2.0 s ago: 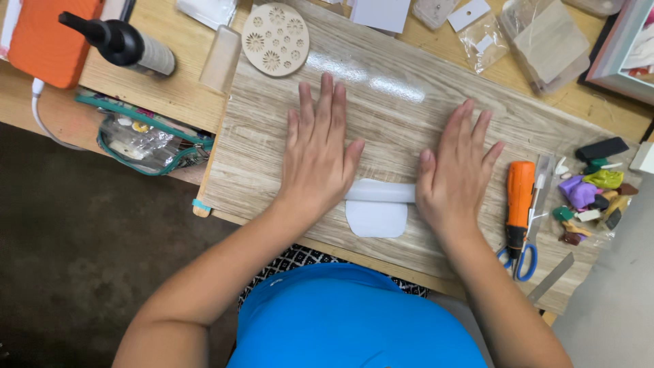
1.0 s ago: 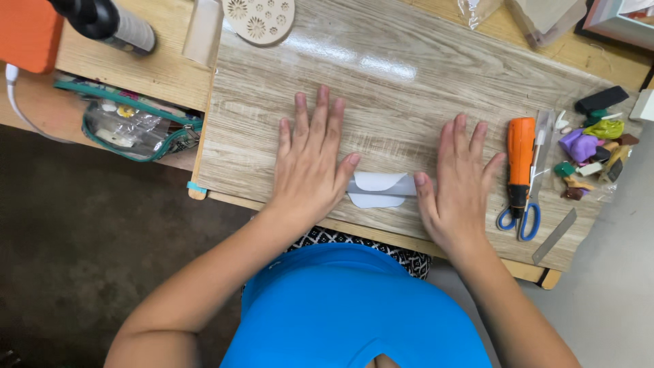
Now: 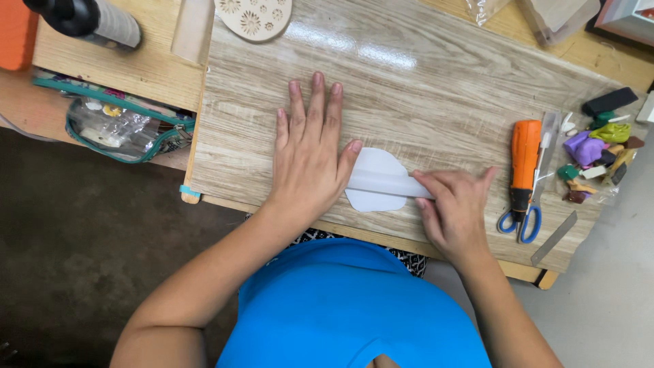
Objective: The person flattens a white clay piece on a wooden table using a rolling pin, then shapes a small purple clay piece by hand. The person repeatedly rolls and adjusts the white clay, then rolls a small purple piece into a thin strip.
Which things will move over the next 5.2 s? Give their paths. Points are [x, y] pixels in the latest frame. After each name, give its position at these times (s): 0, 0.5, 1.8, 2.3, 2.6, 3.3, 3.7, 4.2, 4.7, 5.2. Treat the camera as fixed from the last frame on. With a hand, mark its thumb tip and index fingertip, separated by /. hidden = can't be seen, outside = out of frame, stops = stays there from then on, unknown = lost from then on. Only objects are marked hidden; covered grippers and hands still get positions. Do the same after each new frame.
translucent white rolling pin: [374, 183] [376, 200] [366, 206] [368, 211] [366, 224] [367, 219] [367, 210] [368, 189] [370, 215] [393, 225]
left hand: [360, 140]/[336, 84] [370, 153]/[348, 97] [365, 132]/[343, 82] [369, 136]/[349, 84] [368, 171]/[349, 117] [359, 169]/[331, 120] [365, 176]/[346, 124] [370, 130]/[340, 72] [359, 184]/[346, 133] [356, 158]/[364, 137]
right hand: [419, 197]/[416, 176] [404, 171]/[434, 123] [402, 149]/[440, 104] [410, 159]/[453, 114] [402, 183]/[433, 140] [403, 181]/[433, 139] [401, 186]/[435, 144] [405, 138]/[446, 94] [384, 210]/[415, 159] [408, 237]/[415, 219]

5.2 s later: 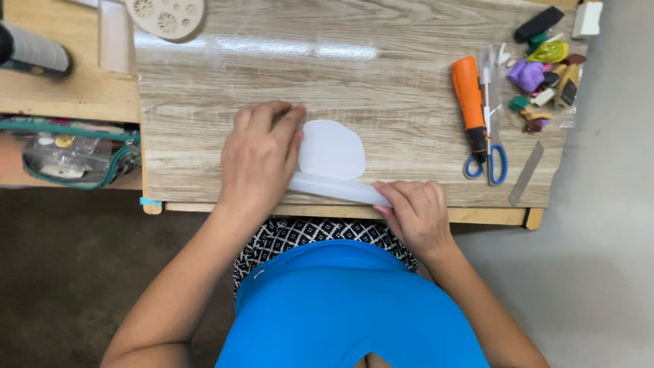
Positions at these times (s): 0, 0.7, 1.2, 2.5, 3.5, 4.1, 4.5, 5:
translucent white rolling pin: [347, 191] [450, 126] [407, 148] [407, 148] [407, 148] [423, 138] [420, 137] [313, 154]
flat white clay sheet: [331, 151] [331, 156] [331, 160] [331, 167] [333, 198] [338, 147] [333, 153] [329, 155]
left hand: [300, 136]/[302, 114] [304, 137]/[304, 131] [313, 145]/[308, 141] [330, 173]/[333, 167] [340, 220]/[341, 215] [344, 164]/[349, 154] [333, 220]/[335, 179] [313, 138]/[284, 67]
right hand: [376, 206]/[378, 186] [452, 165]/[471, 160] [362, 178]/[356, 169] [348, 159]/[340, 149] [359, 209]/[351, 200] [411, 165]/[431, 135] [425, 163]/[443, 138] [346, 163]/[340, 141]

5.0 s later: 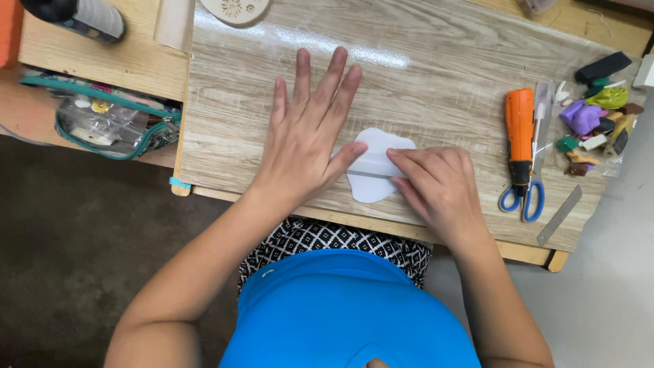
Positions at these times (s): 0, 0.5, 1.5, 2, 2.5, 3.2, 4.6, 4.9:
translucent white rolling pin: [376, 166] [377, 173] [384, 148] [389, 134] [386, 127] [379, 198] [496, 166] [487, 161]
left hand: [369, 147]/[355, 70] [356, 139]/[346, 82] [366, 55]/outside [375, 55]/outside [383, 28]/outside [352, 179]/[338, 130] [373, 142]/[370, 134] [375, 142]/[369, 137]
right hand: [391, 176]/[391, 153] [421, 165]/[446, 122] [438, 105]/[478, 58] [446, 89]/[495, 45] [443, 68]/[492, 25] [397, 207]/[424, 175] [478, 210]/[503, 186] [472, 207]/[498, 183]

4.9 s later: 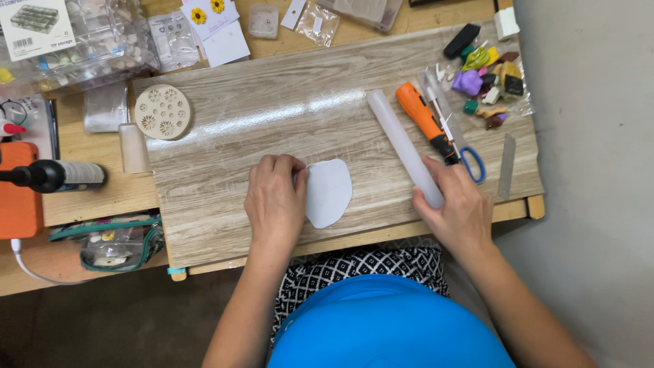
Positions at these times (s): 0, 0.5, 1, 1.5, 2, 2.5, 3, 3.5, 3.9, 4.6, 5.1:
translucent white rolling pin: [405, 149] [403, 143] [439, 112] [440, 107] [438, 115] stops
flat white clay sheet: [324, 192] [324, 191] [328, 192] [329, 188] [329, 191] [329, 205] [332, 233] [302, 185] [306, 177] [299, 176] [317, 187]
left hand: [304, 174]/[298, 173] [306, 176]/[301, 172] [315, 176]/[308, 172] [317, 175]/[312, 170] [317, 188]/[317, 187] [318, 216]/[318, 219] [304, 238]/[307, 234] [271, 211]/[282, 216] [307, 199]/[311, 190] [257, 193]/[286, 164] [281, 212]/[296, 172]
right hand: [416, 191]/[424, 162] [415, 186]/[425, 160] [457, 150]/[466, 125] [460, 140]/[464, 117] [367, 180]/[363, 167] [343, 207]/[337, 185] [338, 239]/[332, 227] [317, 187]/[308, 178] [307, 182]/[295, 174] [320, 182]/[336, 128] [365, 184]/[348, 176]

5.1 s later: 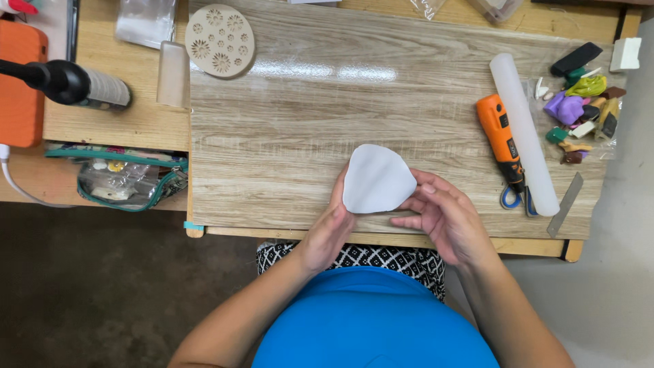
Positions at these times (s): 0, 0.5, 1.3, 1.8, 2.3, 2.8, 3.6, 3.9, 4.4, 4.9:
left hand: [347, 203]/[359, 158] [343, 210]/[353, 167] [376, 240]/[380, 191] [380, 236]/[365, 172] [381, 212]/[381, 163] [386, 212]/[384, 159] [389, 211]/[390, 159] [399, 210]/[396, 155] [487, 226]/[503, 190] [522, 217]/[539, 192]
right hand: [427, 189]/[403, 173] [418, 186]/[410, 167] [395, 227]/[407, 175] [379, 227]/[408, 170] [382, 225]/[401, 170] [376, 222]/[396, 163] [393, 216]/[422, 164] [441, 214]/[431, 201] [517, 219]/[515, 206] [564, 208]/[562, 196]

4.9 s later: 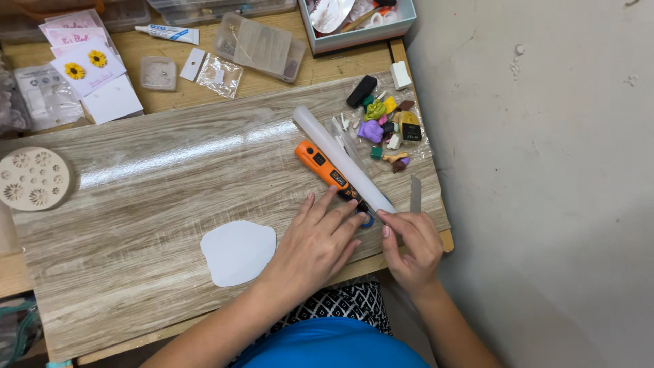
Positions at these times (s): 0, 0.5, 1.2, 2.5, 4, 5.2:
left hand: [359, 243]/[364, 215] [353, 230]/[358, 203] [348, 230]/[351, 200] [319, 215]/[321, 181] [379, 179]/[381, 154] [333, 168]/[325, 159]
right hand: [384, 224]/[378, 214] [387, 218]/[382, 208] [384, 200]/[377, 189] [362, 174]/[357, 164] [410, 141]/[408, 114] [341, 177]/[337, 157]

